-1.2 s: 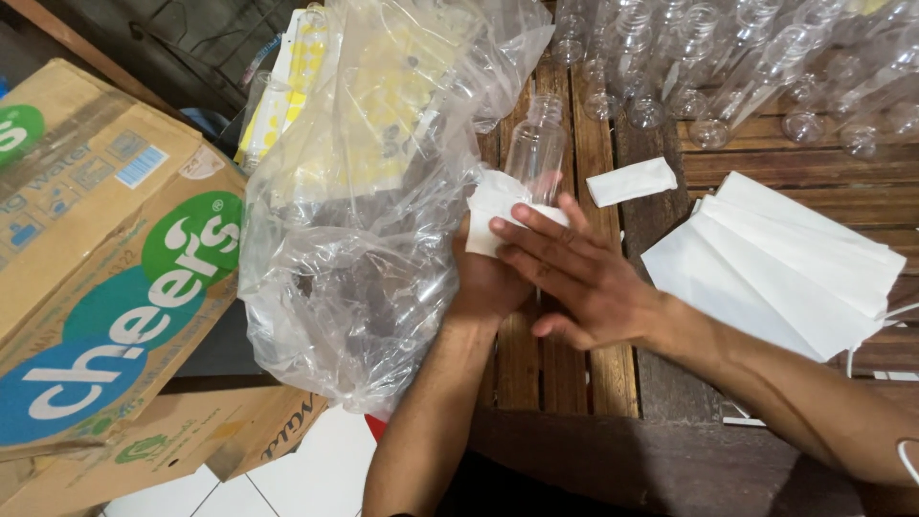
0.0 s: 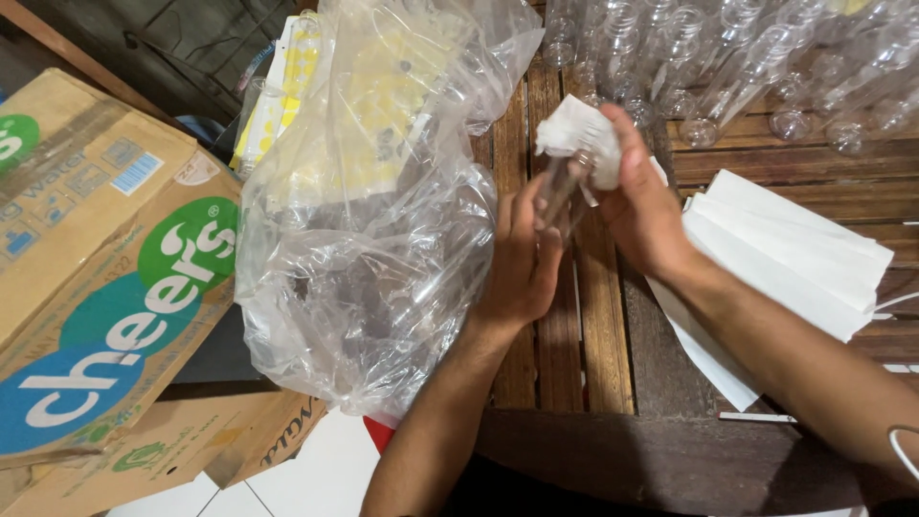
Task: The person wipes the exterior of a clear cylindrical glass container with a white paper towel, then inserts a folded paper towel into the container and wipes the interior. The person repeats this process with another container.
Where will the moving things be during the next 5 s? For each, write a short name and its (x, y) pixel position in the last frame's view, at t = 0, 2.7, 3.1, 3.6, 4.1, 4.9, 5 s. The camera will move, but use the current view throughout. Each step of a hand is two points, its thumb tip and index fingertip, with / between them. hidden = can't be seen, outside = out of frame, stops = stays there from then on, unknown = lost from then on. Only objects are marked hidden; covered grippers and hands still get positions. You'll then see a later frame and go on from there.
crumpled white paper towel: (582, 138) (877, 124) (603, 252) (614, 150) (628, 28) (677, 207) (679, 205)
left hand: (549, 222)/(542, 173) (520, 192)/(517, 138) (297, 325)/(288, 312) (322, 420)/(314, 401) (398, 330)/(407, 315) (431, 298)/(452, 299) (443, 308)/(457, 292)
right hand: (629, 156)/(591, 110) (866, 87)/(865, 103) (610, 251)/(570, 247) unknown

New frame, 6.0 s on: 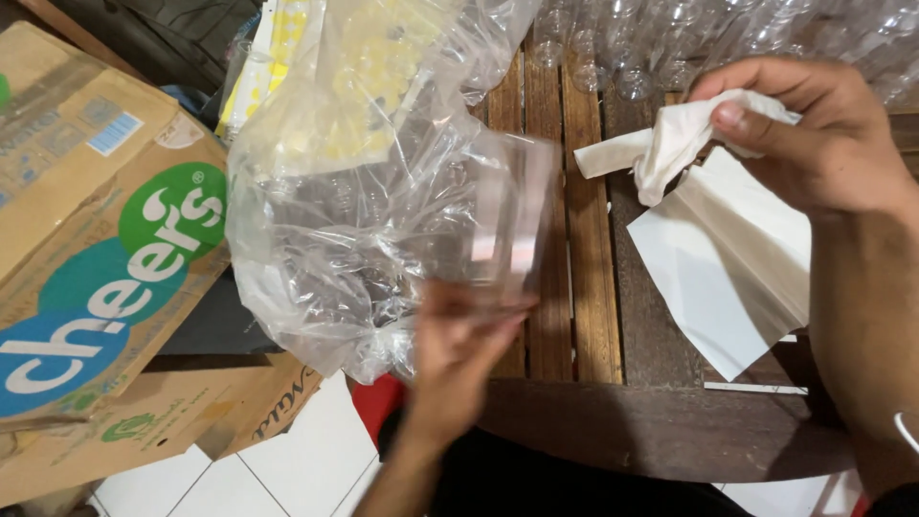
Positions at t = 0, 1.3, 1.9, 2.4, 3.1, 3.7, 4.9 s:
clear plastic bottle: (511, 223) (517, 129) (475, 150) (496, 148) (508, 130) (527, 128) (546, 131)
crumpled white paper towel: (685, 136) (575, 167) (621, 168) (594, 255) stops
small folded paper towel strip: (612, 154) (612, 154) (603, 149) (599, 147) (604, 155) (606, 152) (582, 163)
left hand: (496, 319)/(477, 293) (580, 188)/(548, 151) (542, 177)/(518, 148) (552, 179)/(534, 166) (551, 182)/(519, 145) (523, 196)/(498, 143) (561, 176)/(552, 196)
right hand: (719, 120)/(692, 106) (581, 196)/(583, 180) (621, 166)/(617, 158) (624, 156)/(606, 149) (625, 153)/(606, 146) (614, 175)/(620, 165) (618, 209)/(605, 206)

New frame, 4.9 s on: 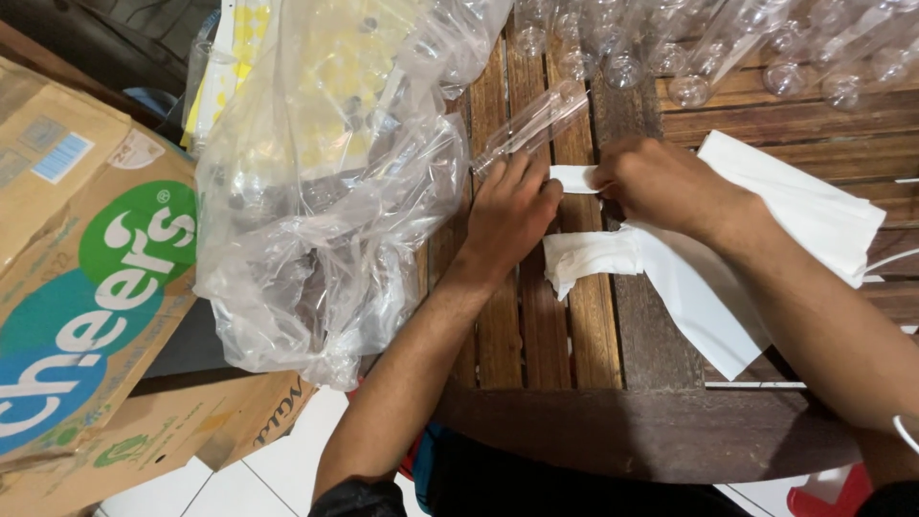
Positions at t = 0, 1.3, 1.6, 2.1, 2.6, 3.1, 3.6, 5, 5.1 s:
small folded paper towel strip: (577, 180) (592, 180) (597, 180) (597, 177) (602, 179) (606, 176) (611, 171) stops
left hand: (552, 176)/(545, 197) (569, 181)/(552, 191) (575, 186)/(577, 185) (584, 176)/(576, 188) (580, 155)/(579, 178) (589, 161)/(590, 181) (585, 163)/(582, 186) (589, 154)/(589, 174) (590, 153)/(591, 171)
right hand: (613, 205)/(600, 203) (627, 197)/(623, 197) (645, 182)/(631, 199) (634, 203)/(636, 203) (635, 197)/(619, 188) (628, 186)/(622, 186) (624, 179)/(632, 165) (625, 167)/(627, 159) (620, 171)/(623, 162)

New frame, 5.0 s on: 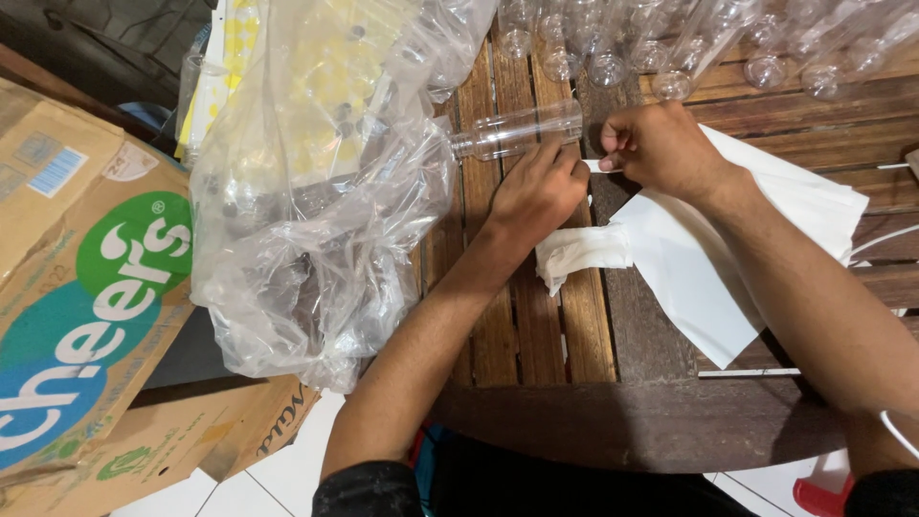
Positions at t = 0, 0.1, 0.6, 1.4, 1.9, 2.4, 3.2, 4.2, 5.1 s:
clear plastic bottle: (520, 131) (520, 131) (520, 131) (520, 131) (520, 131) (514, 119) (474, 118) (503, 130) (492, 146)
small folded paper towel strip: (596, 165) (598, 165) hidden hidden (583, 142) (586, 132) (549, 149) (487, 129) (459, 145)
left hand: (571, 154)/(572, 174) (572, 154)/(575, 171) (573, 151)/(577, 163) (572, 155)/(573, 154) (558, 156)/(553, 154) (497, 158)/(486, 104) (475, 120)/(494, 118) (533, 159)/(533, 126) (512, 170)/(511, 137)
right hand: (609, 166)/(610, 158) (604, 170)/(606, 161) (615, 180)/(613, 179) (608, 175)/(601, 167) (577, 154)/(572, 141) (604, 124)/(608, 117) (578, 186)/(587, 194) (530, 239)/(506, 216) (523, 295)/(510, 268)

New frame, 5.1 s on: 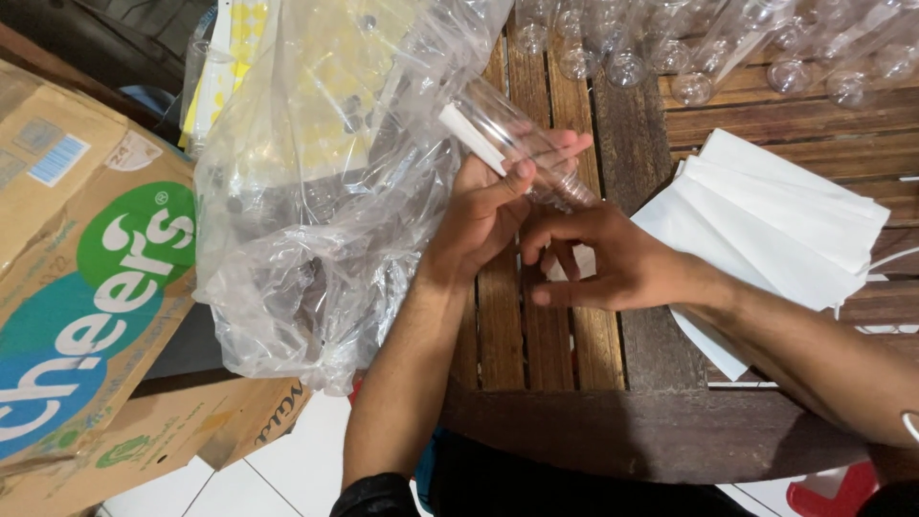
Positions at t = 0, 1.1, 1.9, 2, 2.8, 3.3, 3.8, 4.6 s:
clear plastic bottle: (515, 142) (527, 128) (530, 117) (532, 115) (529, 121) (529, 113) (523, 117) (521, 125)
small folded paper towel strip: (475, 139) (505, 122) (510, 110) (515, 107) (504, 117) (512, 104) (504, 107) (503, 114)
left hand: (530, 167)/(529, 132) (526, 146)/(526, 109) (521, 149)/(521, 109) (518, 144)/(527, 106) (521, 146)/(530, 120) (535, 149)/(529, 117) (541, 159)/(542, 122) (541, 157)/(534, 113)
right hand: (535, 295)/(523, 267) (535, 265)/(531, 240) (537, 258)/(540, 252) (538, 256)/(542, 249) stops

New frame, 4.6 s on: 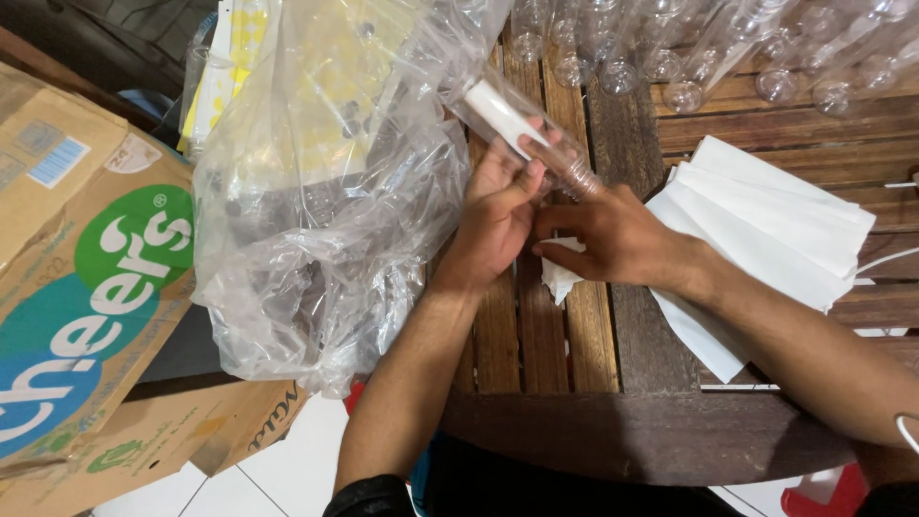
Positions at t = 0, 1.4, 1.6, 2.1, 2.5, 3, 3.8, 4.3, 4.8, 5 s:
clear plastic bottle: (521, 131) (528, 117) (528, 116) (528, 114) (529, 112) (529, 112) (517, 127) (521, 113) (523, 120) (515, 126)
left hand: (541, 163)/(534, 119) (543, 163)/(531, 116) (538, 163)/(527, 122) (539, 168)/(527, 127) (547, 174)/(532, 126) (548, 175)/(527, 124) (542, 160)/(523, 130) (539, 153)/(520, 117) (539, 154)/(527, 129) (523, 147)/(512, 129)
right hand: (535, 255)/(544, 249) (531, 255)/(540, 246) (531, 253)/(540, 245) (532, 251)/(543, 245) (534, 249)/(545, 244) (534, 245)/(547, 242) (538, 244)/(533, 237) (542, 243)/(529, 223) (537, 251)/(528, 234) (542, 239)/(519, 207)

